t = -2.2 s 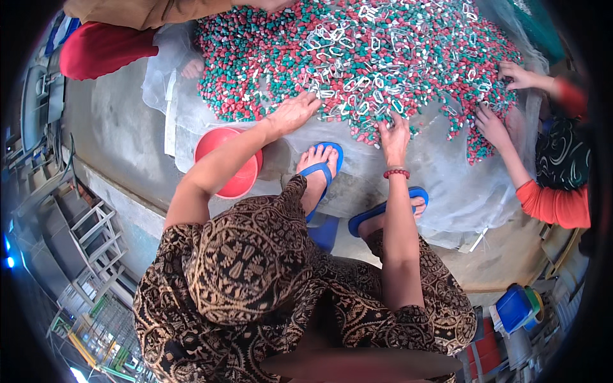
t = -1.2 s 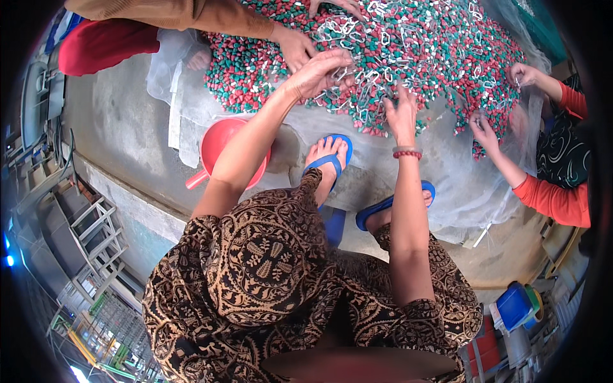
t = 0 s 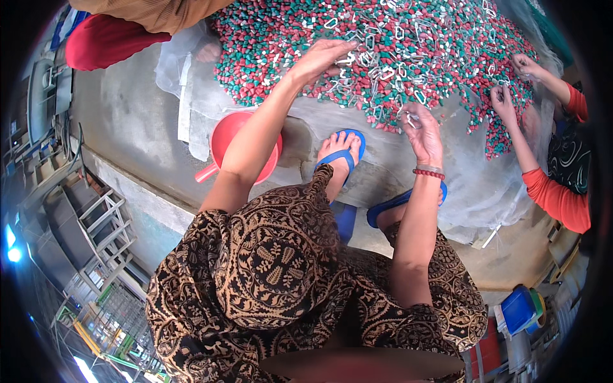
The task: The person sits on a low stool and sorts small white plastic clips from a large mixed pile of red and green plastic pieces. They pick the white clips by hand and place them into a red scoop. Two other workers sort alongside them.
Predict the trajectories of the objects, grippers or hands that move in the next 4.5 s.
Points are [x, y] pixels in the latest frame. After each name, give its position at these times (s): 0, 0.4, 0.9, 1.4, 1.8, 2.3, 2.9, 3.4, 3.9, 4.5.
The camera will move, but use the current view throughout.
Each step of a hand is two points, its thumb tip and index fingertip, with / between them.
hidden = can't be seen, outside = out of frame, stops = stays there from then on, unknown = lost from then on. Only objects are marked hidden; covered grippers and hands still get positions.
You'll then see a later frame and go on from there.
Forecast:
red plastic scoop: [246, 146] [246, 146] [246, 146] [246, 146] [259, 135] [385, 43] [446, 34] [280, 101] [268, 134] [263, 140]
bunch of white plastic clips: [413, 121] [412, 113] [411, 103] [399, 107] [405, 107] [409, 123] [421, 121] [408, 119] [414, 112] [421, 104]
left hand: [354, 49]/[350, 58] [346, 89]/[338, 85] [393, 102]/[386, 89] [227, 172]/[212, 147] [262, 180]/[261, 173] [341, 112]/[354, 106] [373, 99]/[385, 88] [270, 170]/[282, 152] [256, 188]/[263, 178] [266, 146]/[258, 137]
right hand: [419, 106]/[407, 106] [387, 106]/[393, 107] [411, 102]/[397, 84] [413, 89]/[403, 90] [426, 89]/[415, 84] [421, 103]/[419, 90] [440, 106]/[439, 98] [413, 89]/[407, 86] [381, 97]/[386, 94] [420, 89]/[420, 86]

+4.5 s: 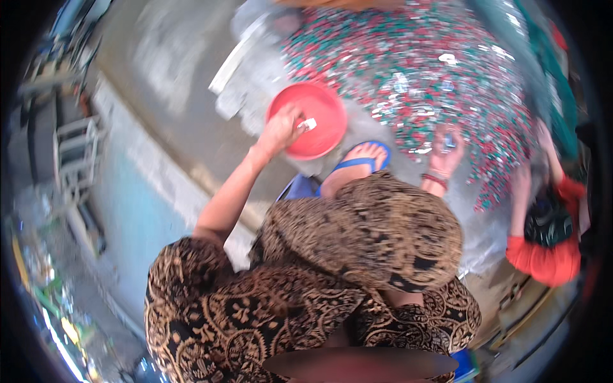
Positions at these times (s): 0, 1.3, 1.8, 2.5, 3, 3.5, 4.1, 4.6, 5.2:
bunch of white plastic clips: [447, 143] [435, 174] [419, 150] [437, 142] [422, 136] [441, 157] [435, 155] [406, 112] [299, 113]
left hand: [301, 127]/[298, 116] [443, 107]/[437, 94] [392, 104]/[399, 96] [417, 112]/[409, 104] [411, 77]/[417, 81] [403, 87]/[398, 89] [409, 97]/[396, 94] [407, 97]/[412, 100] [307, 88]/[303, 88]
right hand: [451, 131]/[451, 129] [444, 162]/[444, 157] [414, 143]/[420, 146] [432, 133]/[433, 132] [427, 124]/[421, 128] [442, 146]/[444, 147] [450, 145]/[441, 138] [440, 111]/[430, 93] [393, 121]/[393, 112]

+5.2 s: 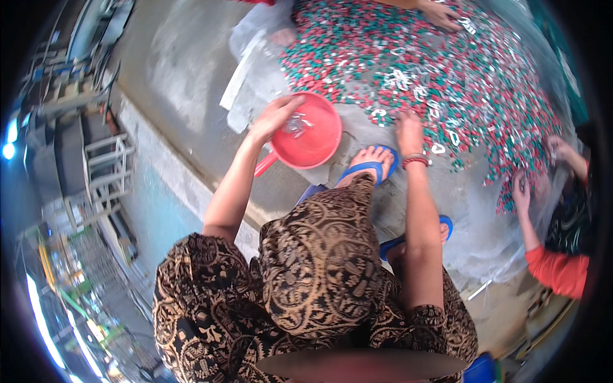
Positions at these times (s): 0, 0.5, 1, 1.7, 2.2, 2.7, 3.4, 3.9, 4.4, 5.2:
bunch of white plastic clips: hidden hidden hidden [441, 118] [438, 124] [461, 167] [460, 152] [456, 151] [453, 149] [457, 154]
left hand: [300, 99]/[299, 99] [394, 113]/[396, 105] [398, 113]/[399, 103] [390, 79]/[388, 66] [387, 86]/[374, 80] [404, 76]/[402, 80] [406, 97]/[394, 90] [410, 74]/[412, 82] [419, 101]/[410, 98] [419, 115]/[410, 111]
right hand: [400, 122]/[399, 113] [437, 119]/[432, 118] [427, 119]/[430, 121] [435, 112]/[439, 107] [436, 114]/[432, 119] [478, 160]/[465, 160] [466, 142]/[461, 144] [429, 125]/[433, 122] [451, 137]/[455, 149] [469, 140]/[466, 144]

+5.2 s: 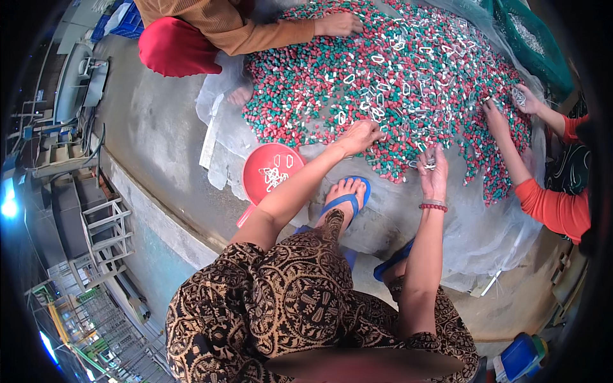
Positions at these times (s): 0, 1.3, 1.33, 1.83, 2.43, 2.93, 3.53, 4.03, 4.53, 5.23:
bunch of white plastic clips: [428, 164] [435, 185] [435, 187] [421, 174] [404, 160] [404, 153] [404, 145] [401, 142] [410, 151] hidden
bunch of white plastic clips: hidden [323, 128] [323, 128] hidden hidden hidden hidden hidden [346, 126] [310, 154]
left hand: [382, 136]/[373, 135] [336, 112]/[341, 120] [337, 112]/[342, 121] [344, 133]/[341, 129] [340, 109]/[332, 108] [344, 109]/[339, 108] [347, 116]/[337, 111] [343, 118]/[342, 115] [353, 115]/[358, 119] [306, 140]/[311, 137]
right hand: [437, 146]/[434, 151] [441, 166]/[434, 170] [443, 170]/[436, 175] [360, 160]/[358, 151] [406, 144]/[405, 148] [372, 119]/[378, 121] [400, 126]/[396, 124] [391, 138]/[394, 134] [413, 138]/[411, 131] [351, 109]/[352, 105]

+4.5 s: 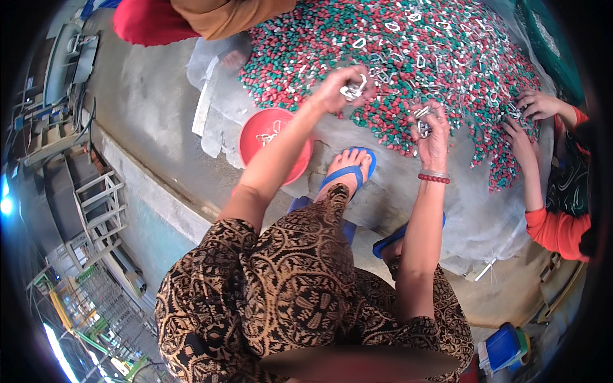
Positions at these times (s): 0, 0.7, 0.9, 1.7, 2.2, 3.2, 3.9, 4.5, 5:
bunch of white plastic clips: [352, 90] [310, 119] [282, 129] hidden hidden hidden hidden hidden hidden
left hand: [360, 79]/[366, 83] [306, 104]/[312, 100] [279, 117]/[283, 116] [410, 103]/[414, 100] [401, 128]/[408, 122] [398, 116]/[402, 108] [389, 96]/[400, 89] [389, 115]/[394, 111] [409, 82]/[405, 81]
right hand: [426, 111]/[425, 103] [364, 71]/[364, 66] [435, 45]/[442, 42] [522, 130]/[526, 128] [453, 124]/[451, 109] [440, 135]/[442, 124] [432, 108]/[430, 101] [437, 125]/[435, 122] [436, 122]/[434, 114]

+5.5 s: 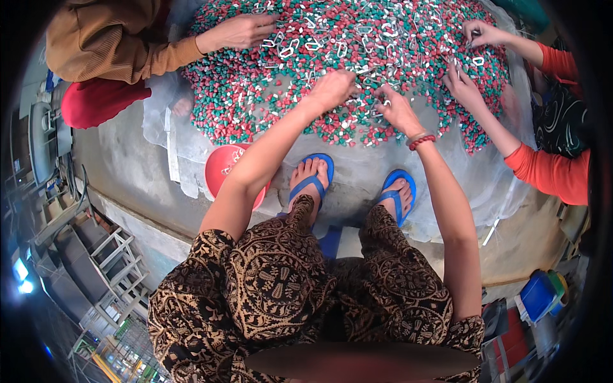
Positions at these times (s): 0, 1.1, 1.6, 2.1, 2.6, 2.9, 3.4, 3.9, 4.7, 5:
bunch of white plastic clips: hidden hidden hidden [292, 86] [282, 78] [275, 73] hidden hidden hidden hidden
bunch of white plastic clips: hidden [398, 114] [379, 107] [399, 107] [413, 111] [401, 113] [399, 116] hidden hidden hidden
left hand: [359, 90]/[349, 84] [330, 85]/[327, 80] [309, 71]/[301, 79] [295, 72]/[298, 73] [310, 80]/[307, 77] [274, 58]/[276, 63] [319, 88]/[315, 82] [323, 89]/[316, 82] [309, 105]/[305, 105] [327, 97]/[320, 90]
right hand: [381, 105]/[379, 95] [389, 109]/[386, 107] [378, 106]/[384, 110] [398, 94]/[403, 103] [412, 91]/[410, 102] [389, 96]/[386, 95] [384, 99]/[381, 99] [337, 100]/[326, 77] [371, 88]/[375, 71] [381, 102]/[374, 78]

